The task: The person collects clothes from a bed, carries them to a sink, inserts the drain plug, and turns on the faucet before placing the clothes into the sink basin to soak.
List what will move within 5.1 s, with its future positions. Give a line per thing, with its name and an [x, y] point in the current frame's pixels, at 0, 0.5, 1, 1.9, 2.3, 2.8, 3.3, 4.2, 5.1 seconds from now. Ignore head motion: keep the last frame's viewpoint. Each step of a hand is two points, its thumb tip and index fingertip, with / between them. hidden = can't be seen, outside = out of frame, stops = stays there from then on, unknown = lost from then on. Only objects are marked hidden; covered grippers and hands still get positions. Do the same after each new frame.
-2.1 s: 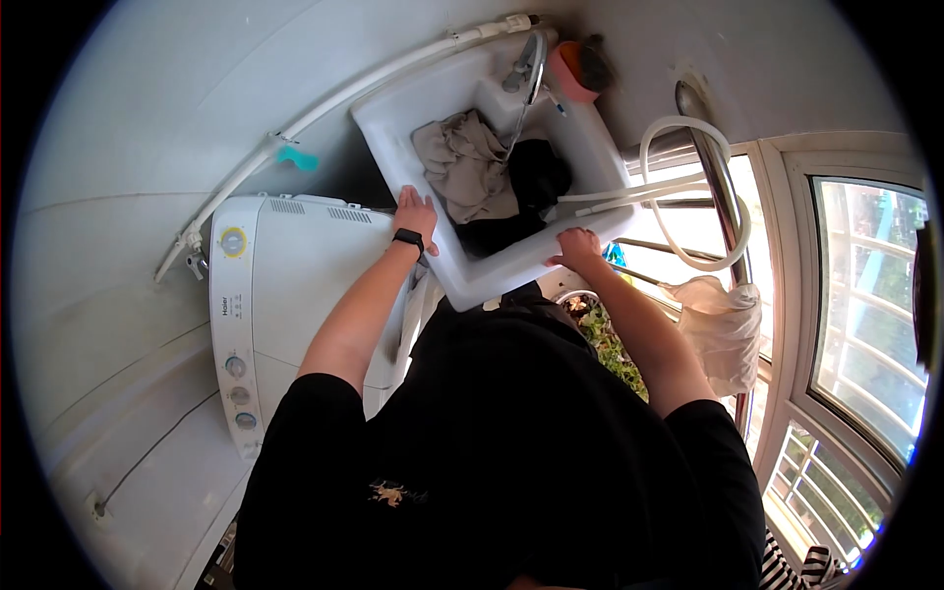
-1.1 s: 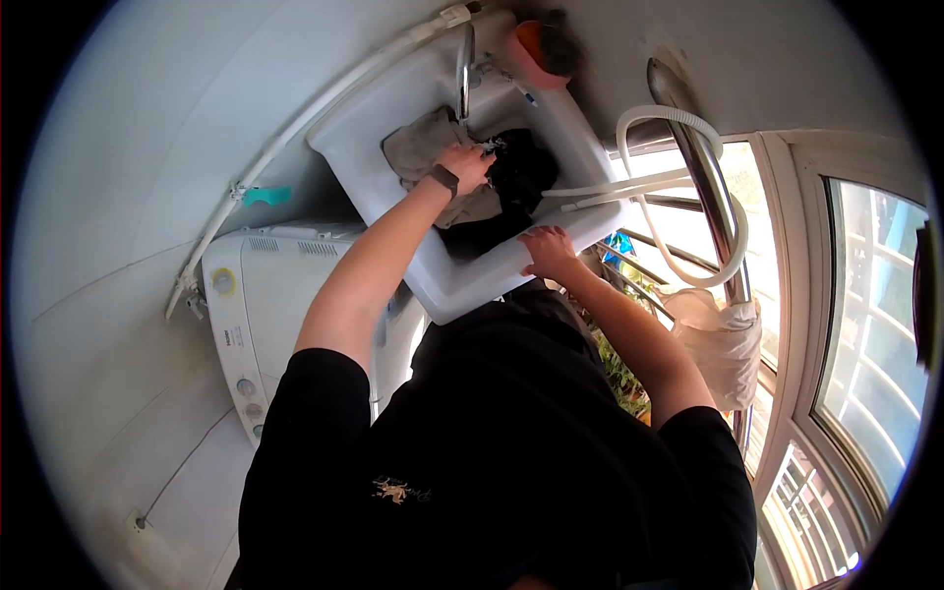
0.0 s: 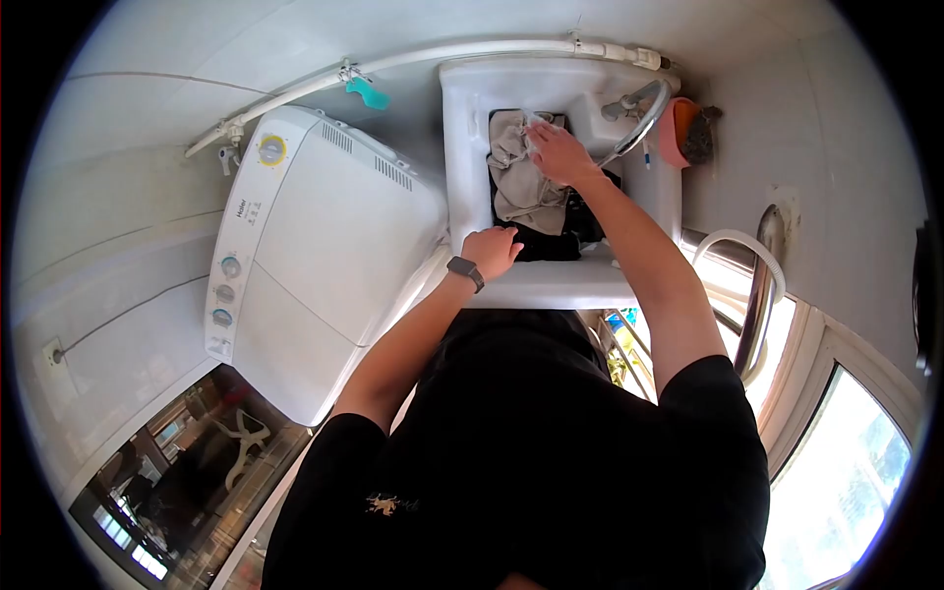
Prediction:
left hand: [519, 246]/[512, 234] [516, 245]/[508, 232] [516, 247]/[508, 237] [572, 205]/[592, 186] [575, 224]/[597, 211] [569, 154]/[583, 163] [572, 150]/[585, 153] [559, 184]/[565, 191] [579, 142]/[591, 150]
right hand: [533, 153]/[529, 127] [527, 158]/[517, 133] [548, 213]/[544, 206] [566, 254]/[566, 246] [559, 251]/[559, 245] [585, 163]/[566, 158] [601, 157]/[582, 157] [591, 193]/[580, 191] [608, 150]/[588, 151]

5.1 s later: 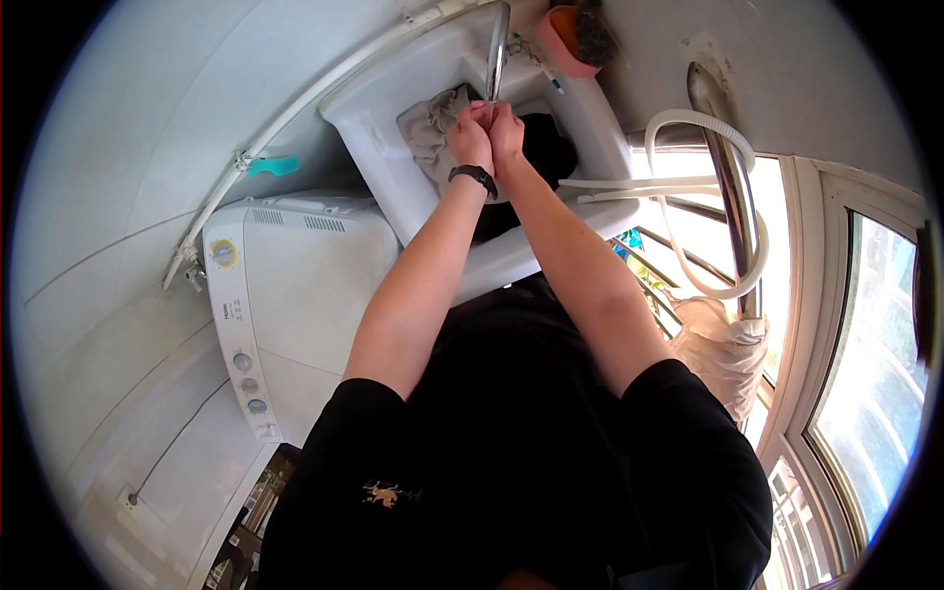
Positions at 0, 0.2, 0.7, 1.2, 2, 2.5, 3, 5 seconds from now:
left hand: [465, 108]/[483, 108] [464, 104]/[481, 102] [544, 147]/[559, 153] [479, 194]/[475, 194] [445, 238]/[445, 235] [443, 241]/[446, 242] [443, 243]/[445, 243] [468, 166]/[479, 159]
right hand: [498, 99]/[479, 111] [499, 98]/[482, 107] [567, 140]/[556, 140] [536, 137]/[528, 137] [454, 94]/[439, 105] [438, 165]/[434, 173] [466, 167]/[470, 160] [518, 161]/[506, 158]

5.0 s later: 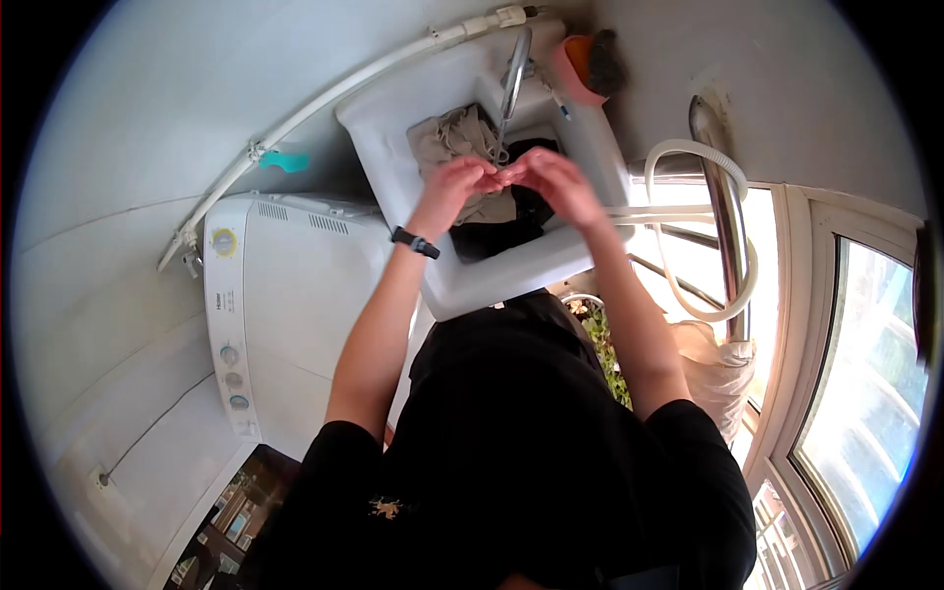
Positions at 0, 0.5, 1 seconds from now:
left hand: [478, 179]/[488, 174] [473, 240]/[481, 205] [470, 263]/[467, 242]
right hand: [526, 178]/[514, 175] [524, 237]/[518, 209] [508, 256]/[509, 239]

